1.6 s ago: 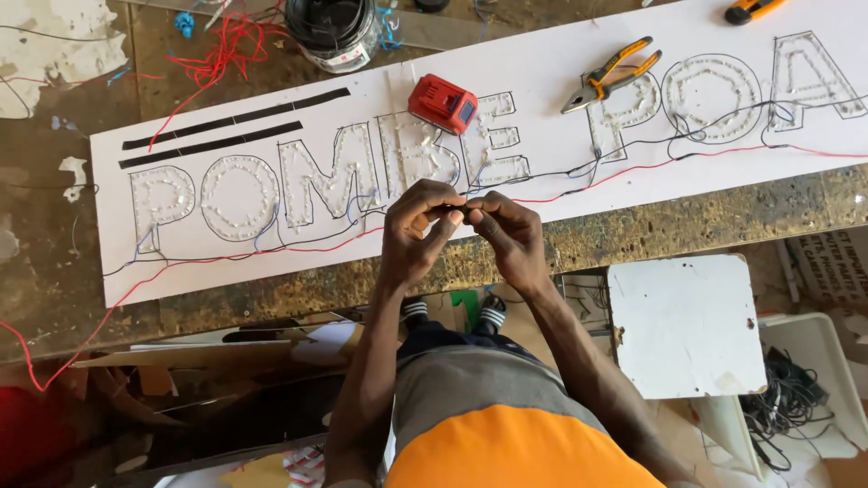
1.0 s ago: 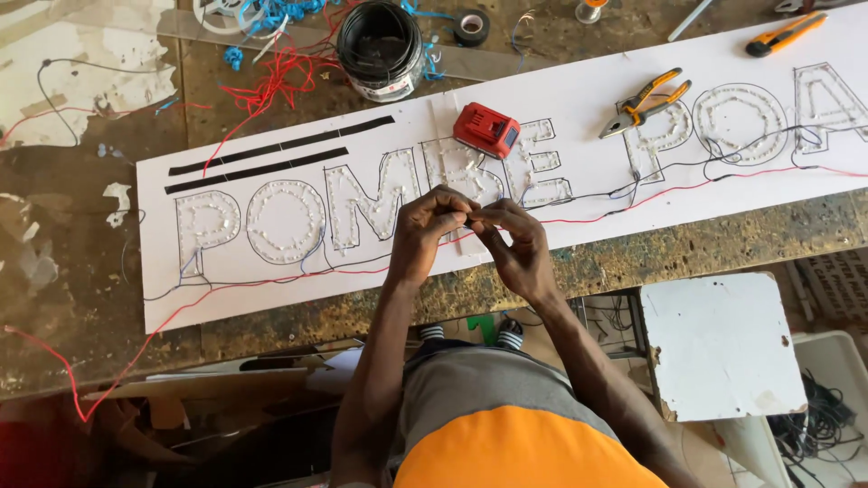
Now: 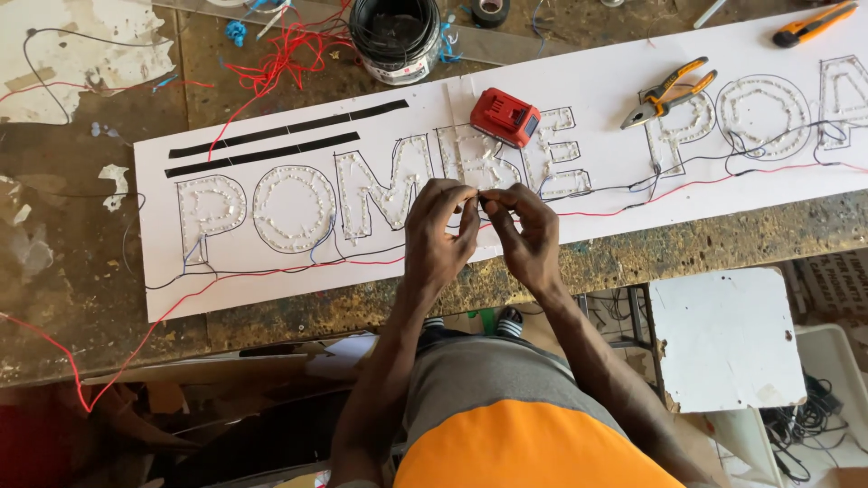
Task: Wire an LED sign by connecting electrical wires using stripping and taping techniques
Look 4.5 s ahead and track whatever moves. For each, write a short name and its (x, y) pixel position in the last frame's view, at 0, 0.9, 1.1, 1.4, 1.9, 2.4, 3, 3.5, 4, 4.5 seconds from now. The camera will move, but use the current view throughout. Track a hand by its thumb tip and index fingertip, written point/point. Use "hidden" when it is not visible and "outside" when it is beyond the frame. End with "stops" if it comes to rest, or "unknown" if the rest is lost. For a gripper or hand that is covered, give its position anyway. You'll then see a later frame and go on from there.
short piece of black electrical tape: (481, 201) (496, 197) (497, 195) (496, 204) (508, 202) (508, 200) (509, 217) (514, 215) (509, 224) (510, 231)
long thin black wire: (559, 197) (559, 197) (559, 197) (559, 197) (559, 197) (559, 197) (559, 197) (559, 197) (559, 197) (494, 216)
left hand: (471, 201)/(479, 190) (488, 192)/(493, 193) (487, 192)/(491, 193) (471, 188)/(475, 190) (493, 209)/(497, 209) (499, 203)/(506, 202) (464, 199)/(466, 199) (512, 217)/(507, 202) (484, 188)/(492, 200) (486, 220)/(482, 218)
right hand: (487, 199)/(480, 196) (499, 204)/(489, 200) (499, 201)/(491, 197) (505, 208)/(495, 204) (519, 203)/(511, 201) (514, 207)/(507, 201) (517, 217)/(505, 213) (522, 212)/(513, 209) (514, 223)/(505, 224) (516, 233)/(511, 237)

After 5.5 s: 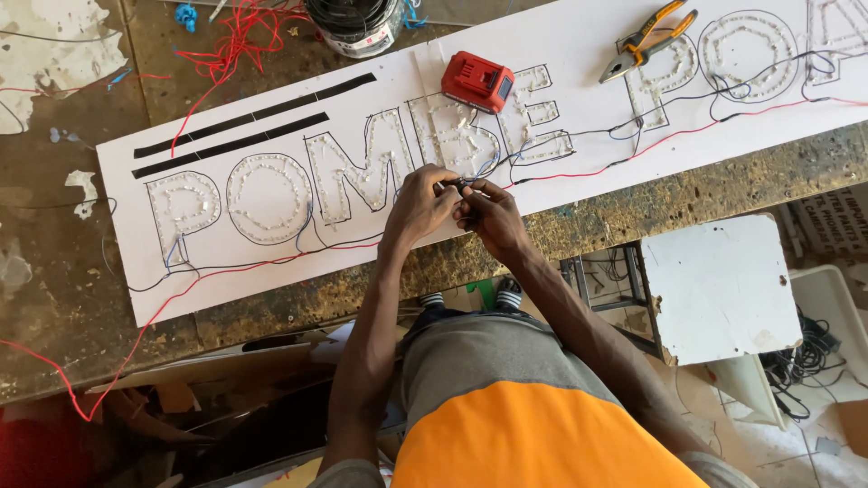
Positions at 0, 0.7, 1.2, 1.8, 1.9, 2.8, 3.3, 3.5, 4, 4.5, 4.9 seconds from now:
short piece of black electrical tape: (458, 186) (461, 165) (455, 159) (447, 157) (449, 162) (466, 171) (457, 175) (461, 169) (467, 144) (465, 142) (470, 162)
long thin black wire: (458, 183) (456, 170) (458, 169) (464, 180) (469, 182) (469, 157) (462, 155) (457, 152) (465, 159) stops
left hand: (450, 190)/(461, 179) (455, 179)/(463, 178) (460, 166)/(450, 150) (454, 185)/(456, 181) (459, 188)/(458, 184) (457, 158)/(457, 173) (455, 158)/(458, 166) (451, 153)/(458, 165) (459, 169)/(463, 169) (460, 162)/(464, 153) (456, 162)/(464, 172)
right hand: (464, 190)/(464, 189) (457, 149)/(458, 165) (447, 138)/(457, 157) (470, 174)/(460, 140) (474, 193)/(461, 160) (467, 178)/(466, 178) (456, 181)/(455, 189) (460, 163)/(456, 172) (470, 136)/(463, 134) (463, 118)/(474, 105) (474, 158)/(466, 125)

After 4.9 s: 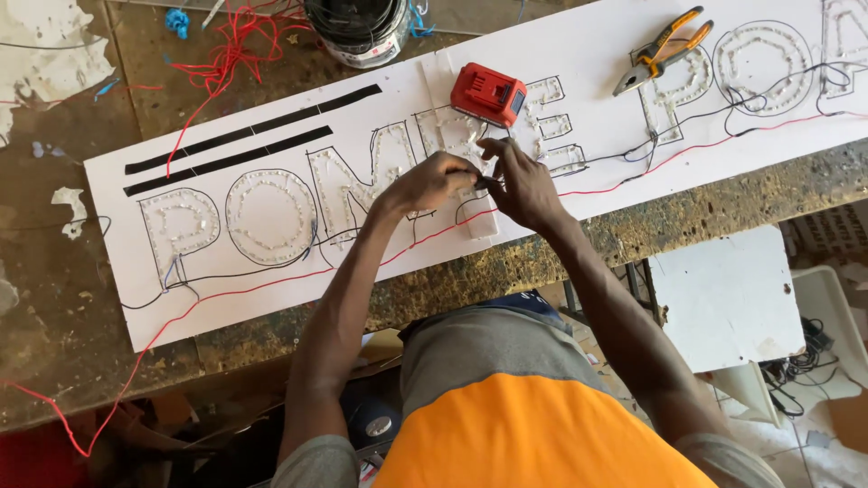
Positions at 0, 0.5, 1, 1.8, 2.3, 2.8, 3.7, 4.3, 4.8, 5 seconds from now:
left hand: (471, 183)/(479, 193) (472, 184)/(487, 193) (472, 181)/(476, 163) (475, 186)/(486, 195) (479, 193)/(482, 196) (472, 194)/(480, 188) (481, 187)/(492, 184) (471, 178)/(478, 172) (467, 183)/(474, 166) (481, 184)/(488, 177)
right hand: (488, 178)/(482, 145) (488, 180)/(478, 185) (487, 152)/(485, 162) (484, 187)/(489, 170) (478, 158)/(484, 160) (482, 172)/(478, 171) (485, 155)/(481, 154) (487, 144)/(483, 131) (482, 181)/(473, 164) (487, 181)/(477, 157)

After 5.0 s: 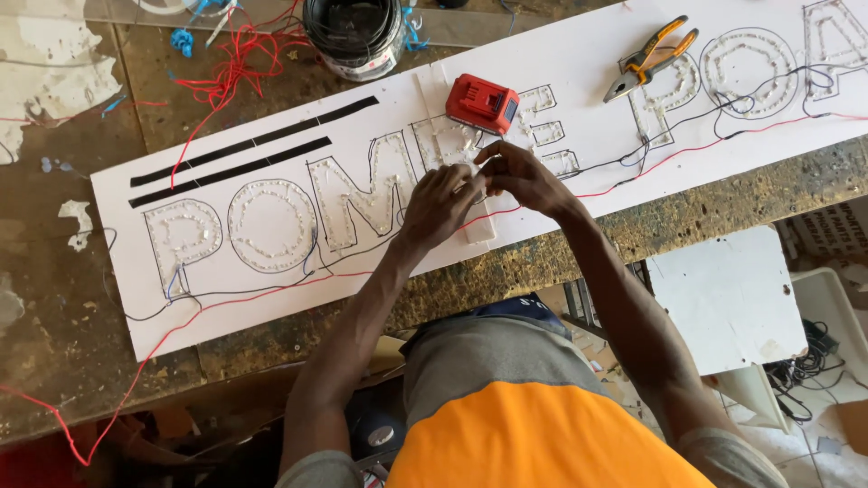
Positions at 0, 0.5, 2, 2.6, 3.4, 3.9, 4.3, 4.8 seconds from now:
short piece of black electrical tape: (471, 185) (464, 191) (470, 198) (476, 194) (476, 195) (469, 197) (466, 200) (469, 204)
long thin black wire: (483, 188) (464, 194) (471, 199) (476, 195) (477, 197) (470, 199) (463, 201) (470, 205)
left hand: (477, 189)/(483, 181) (466, 177)/(460, 185) (463, 194)/(463, 196) (465, 197)/(473, 191) (463, 198)/(472, 191) (466, 186)/(464, 193) (462, 196)/(451, 165) (461, 211)/(463, 217)
right hand: (481, 185)/(472, 162) (476, 196)/(468, 198) (480, 207)/(479, 214) (478, 196)/(479, 203) (480, 190)/(468, 197) (474, 199)/(467, 206) (470, 205)/(469, 206) (474, 202)/(475, 214)

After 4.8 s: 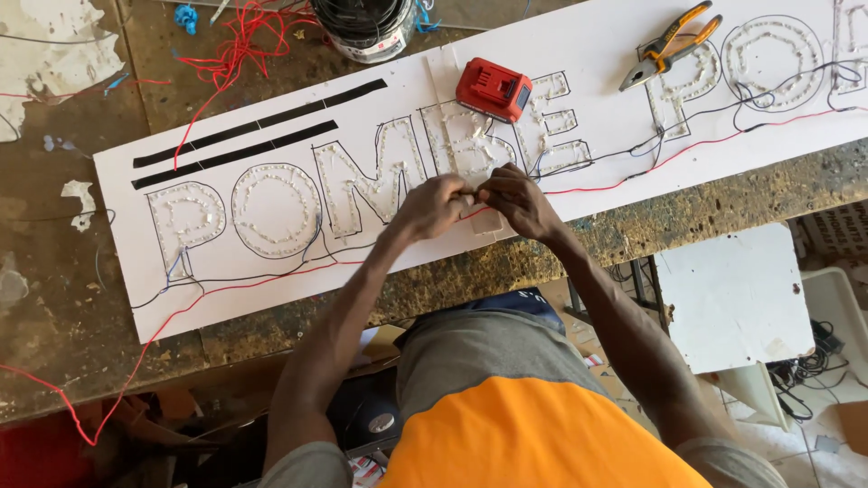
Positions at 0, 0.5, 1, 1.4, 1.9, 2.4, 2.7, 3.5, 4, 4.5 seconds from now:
short piece of black electrical tape: (476, 195) (482, 187) (471, 185) (464, 191) (456, 199) (448, 207) stops
short piece of black electrical tape: (355, 92) (355, 92) (355, 92) (355, 92) (355, 92) (355, 92) (372, 86) stops
long thin black wire: (476, 197) (482, 188) (471, 186) (478, 192) (475, 191) (435, 206) stops
left hand: (467, 202)/(469, 208) (472, 192)/(475, 190) (467, 190)/(464, 171) (469, 198)/(472, 213) (468, 195)/(458, 208) (401, 176)/(407, 176) (367, 102)/(370, 83) (368, 91)/(378, 82) (378, 87)/(379, 77) (368, 91)/(369, 85)
right hand: (481, 194)/(482, 206) (487, 187)/(486, 203) (479, 191)/(484, 202) (483, 198)/(485, 204) (479, 195)/(478, 191) (450, 178)/(447, 174) (398, 94)/(383, 83) (402, 76)/(387, 76) (394, 72)/(393, 63) (390, 67)/(389, 60)

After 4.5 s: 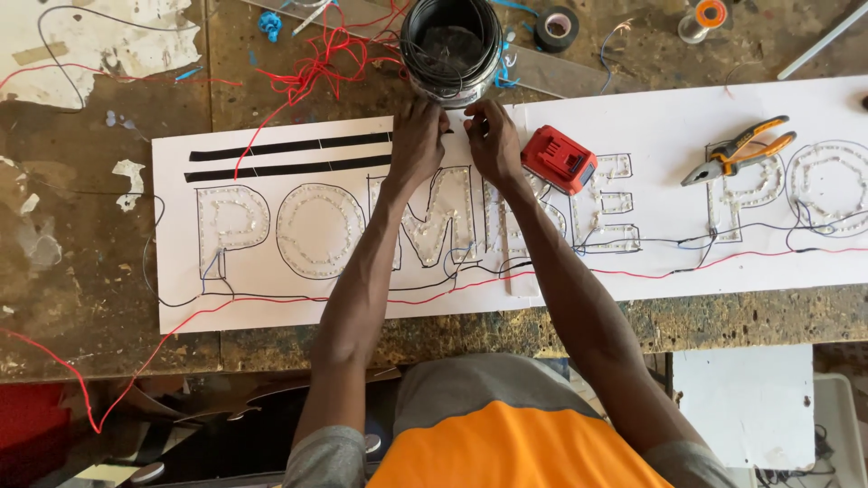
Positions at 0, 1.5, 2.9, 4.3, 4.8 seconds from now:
short piece of black electrical tape: (446, 130) (481, 247) (505, 279) stops
long thin red wire: (475, 283) (475, 283) (511, 285) (497, 279) (505, 280)
left hand: (437, 134)/(442, 130) (457, 231)/(462, 204) (498, 290)/(502, 268) (500, 284)/(505, 280) (494, 277)/(506, 275)
right hand: (466, 119)/(467, 112) (482, 243)/(476, 238) (504, 280)/(501, 278) (505, 268)/(504, 270) (503, 265)/(504, 274)

